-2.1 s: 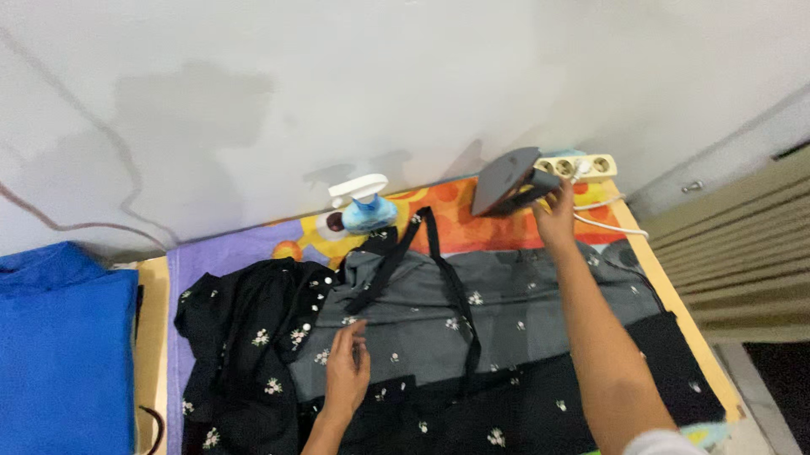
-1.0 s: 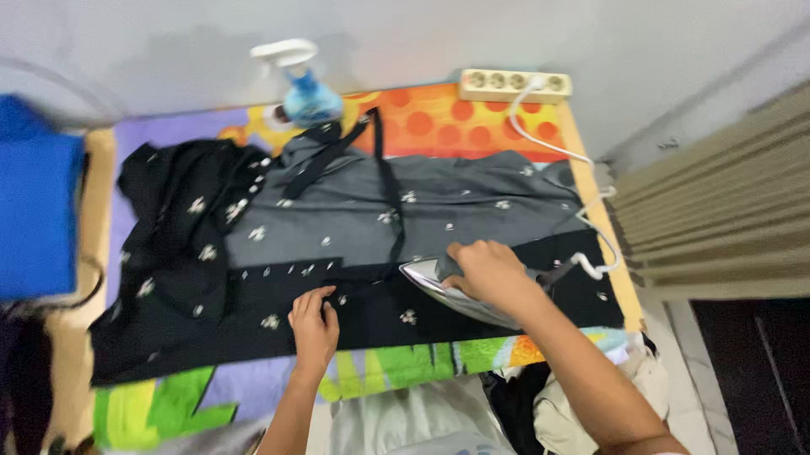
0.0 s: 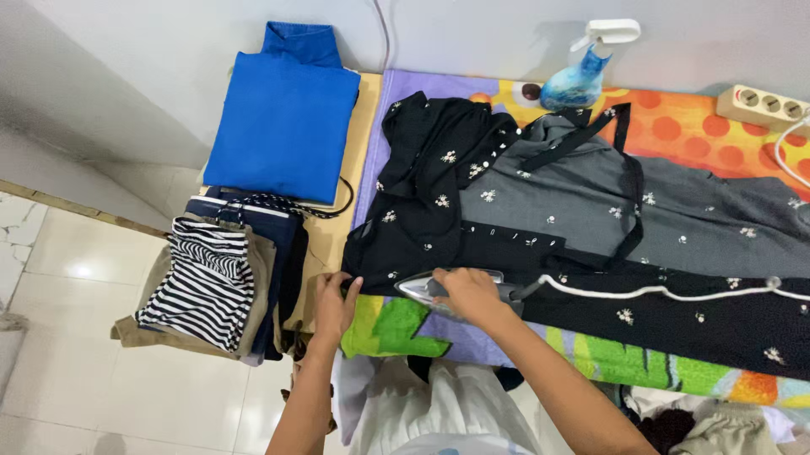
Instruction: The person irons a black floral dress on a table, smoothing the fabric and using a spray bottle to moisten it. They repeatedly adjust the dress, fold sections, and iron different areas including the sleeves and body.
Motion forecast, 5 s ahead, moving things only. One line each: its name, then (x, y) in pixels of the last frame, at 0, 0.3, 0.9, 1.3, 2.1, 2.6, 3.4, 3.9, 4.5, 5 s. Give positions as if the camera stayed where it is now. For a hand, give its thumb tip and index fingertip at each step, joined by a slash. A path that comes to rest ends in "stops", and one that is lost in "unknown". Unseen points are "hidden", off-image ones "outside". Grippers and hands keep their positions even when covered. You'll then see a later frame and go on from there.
grey clothes iron: (456, 293) (446, 296) (395, 287) (401, 295) (512, 300) (518, 296) (559, 328) (590, 335) (639, 326) (758, 332)
black floral dress: (576, 227) (565, 229) (567, 225) (571, 232) (577, 236) (593, 240) stops
left hand: (359, 281)/(348, 277) (348, 271)/(345, 271) (321, 252)/(319, 249) (341, 241)/(341, 241) (380, 278)/(374, 276) (390, 277)/(389, 267) (462, 285)/(466, 249) (464, 271)/(461, 245) (562, 287)/(570, 262) (604, 314)/(603, 276)
right hand: (432, 302)/(438, 277) (426, 308)/(432, 287) (370, 296)/(377, 276) (373, 300)/(380, 283) (484, 297)/(501, 285) (494, 292)/(511, 279) (537, 321)/(553, 311) (572, 318)/(590, 313) (624, 308)/(642, 306) (752, 309)/(773, 317)

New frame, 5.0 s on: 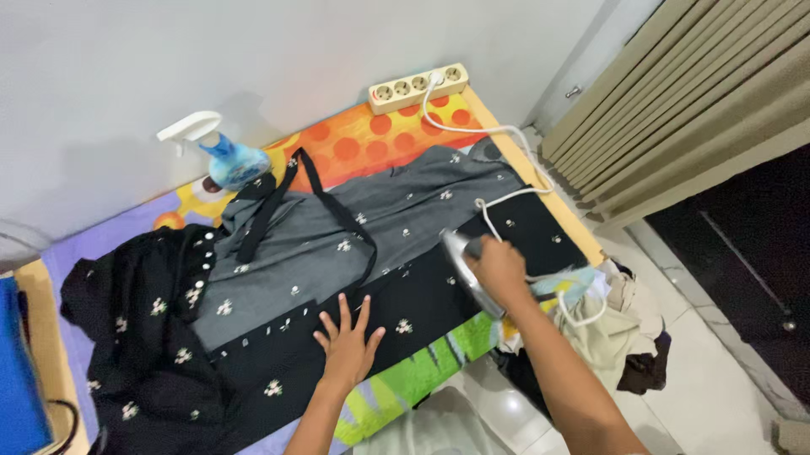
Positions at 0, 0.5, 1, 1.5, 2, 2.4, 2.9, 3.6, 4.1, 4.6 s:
grey clothes iron: (478, 269) (518, 240) (553, 226) (547, 226) (555, 241) (534, 246) (497, 260) (564, 243) (551, 227) (499, 296)
left hand: (383, 330)/(367, 297) (393, 327)/(365, 297) (434, 295)/(410, 256) (437, 300)/(421, 260) (432, 305)/(424, 265) (428, 309)/(422, 267) (423, 309)/(411, 266) (423, 308)/(411, 267) (424, 308)/(411, 266) (409, 300)/(401, 265)
right hand: (464, 256)/(481, 251) (502, 225)/(521, 217) (540, 208)/(560, 202) (538, 208)/(559, 202) (546, 224)/(568, 220) (517, 238)/(534, 229) (493, 259)/(492, 241) (550, 228)/(570, 221) (541, 207)/(562, 202) (485, 293)/(493, 277)

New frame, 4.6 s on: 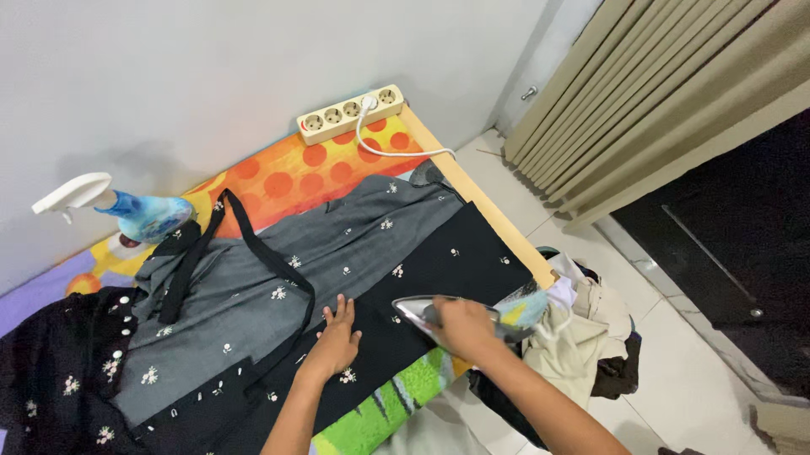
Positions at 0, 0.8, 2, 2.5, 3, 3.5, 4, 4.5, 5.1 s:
grey clothes iron: (448, 326) (429, 155) (296, 156) stops
black floral dress: (257, 331) (257, 331) (257, 331) (257, 331) (238, 319) (238, 342) (279, 323) (272, 335) (269, 326)
left hand: (361, 336)/(351, 299) (336, 324)/(331, 300) (183, 440)/(177, 426) outside outside outside outside outside outside
right hand: (433, 325)/(440, 307) (440, 163)/(451, 141) (293, 232)/(299, 242) (145, 338)/(144, 326) (104, 333)/(94, 331) (253, 364)/(244, 354) (329, 326)/(346, 305) (324, 338)/(340, 319) (214, 337)/(217, 333)

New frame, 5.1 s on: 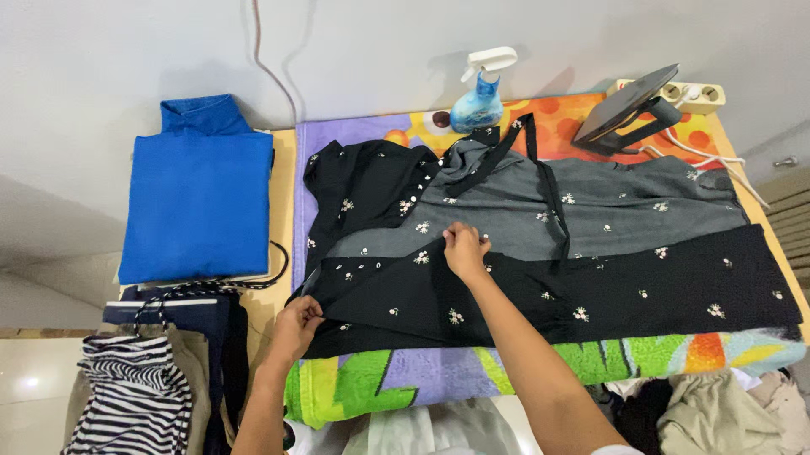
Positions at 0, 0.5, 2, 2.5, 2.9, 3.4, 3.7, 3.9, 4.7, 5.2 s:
black floral dress: (521, 246) (522, 254) (522, 254) (517, 259) (517, 266) (533, 264) (533, 264) (533, 264) (533, 252) (500, 272)
left hand: (320, 320)/(318, 314) (367, 289)/(361, 283) (307, 326)/(295, 325) (292, 353)/(284, 360) (291, 368)/(281, 371) (410, 314)/(383, 287) (427, 309)/(412, 283) (447, 302)/(432, 273) (489, 304)/(474, 266) (485, 304)/(461, 265)
right hand: (447, 233)/(448, 231) (559, 305)/(574, 293) (757, 305)/(771, 296) (744, 311)/(752, 293) (751, 326)/(762, 307) (646, 295)/(668, 263) (640, 275)/(654, 266) (590, 238)/(604, 218) (591, 164)/(596, 170) outside

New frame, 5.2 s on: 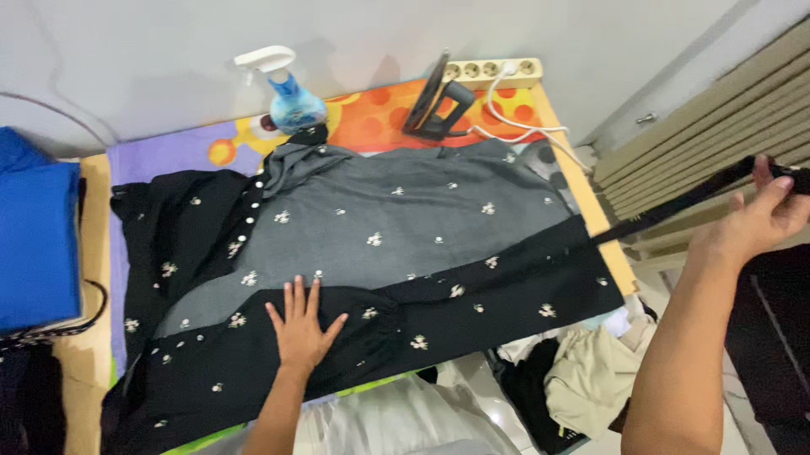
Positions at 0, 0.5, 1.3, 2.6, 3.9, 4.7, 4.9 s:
grey clothes iron: (437, 102) (437, 102) (437, 102) (442, 94) (431, 81) stops
black floral dress: (361, 278) (369, 279) (375, 281) (375, 272) (382, 278) (366, 285) (361, 287)
left hand: (345, 316)/(313, 280) (399, 309)/(385, 274) (417, 289)/(418, 277) (233, 224)/(209, 201) (198, 261)/(206, 256) (17, 321)/(14, 319) outside
right hand: (785, 181)/(786, 175) outside/(795, 205) (472, 323)/(470, 291) (467, 99)/(475, 87) (466, 211)/(485, 184) (336, 262)/(352, 249) (415, 230)/(423, 223)

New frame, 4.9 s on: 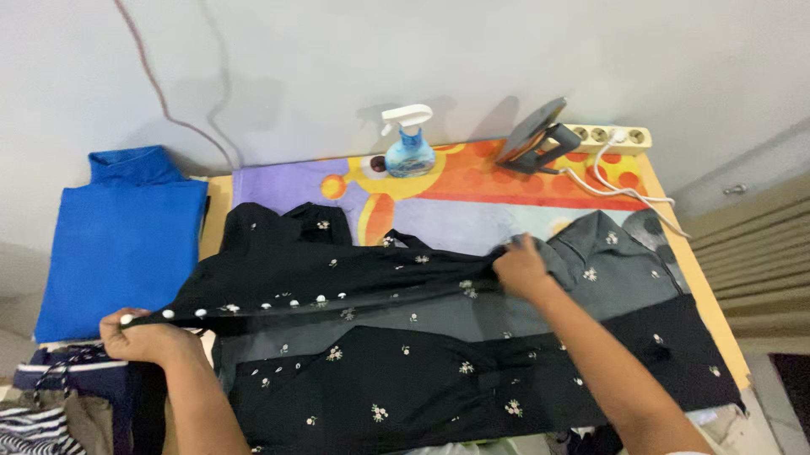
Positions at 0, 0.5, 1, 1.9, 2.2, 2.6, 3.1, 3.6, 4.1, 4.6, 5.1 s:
black floral dress: (449, 331) (451, 325) (442, 331) (431, 338) (426, 339) (445, 333) (453, 318) (453, 313) (461, 303) (453, 320) (444, 322)
left hand: (131, 314)/(136, 321) (144, 301)/(152, 316) unknown
right hand: (500, 278)/(508, 272) (781, 247)/(780, 244) (693, 330)/(688, 329) (658, 318)/(675, 317) (634, 235)/(642, 225) (567, 232)/(569, 232) (649, 204)/(663, 201) (427, 230)/(420, 212) (480, 79)/(481, 74) (508, 211)/(509, 212) (613, 203)/(615, 204)

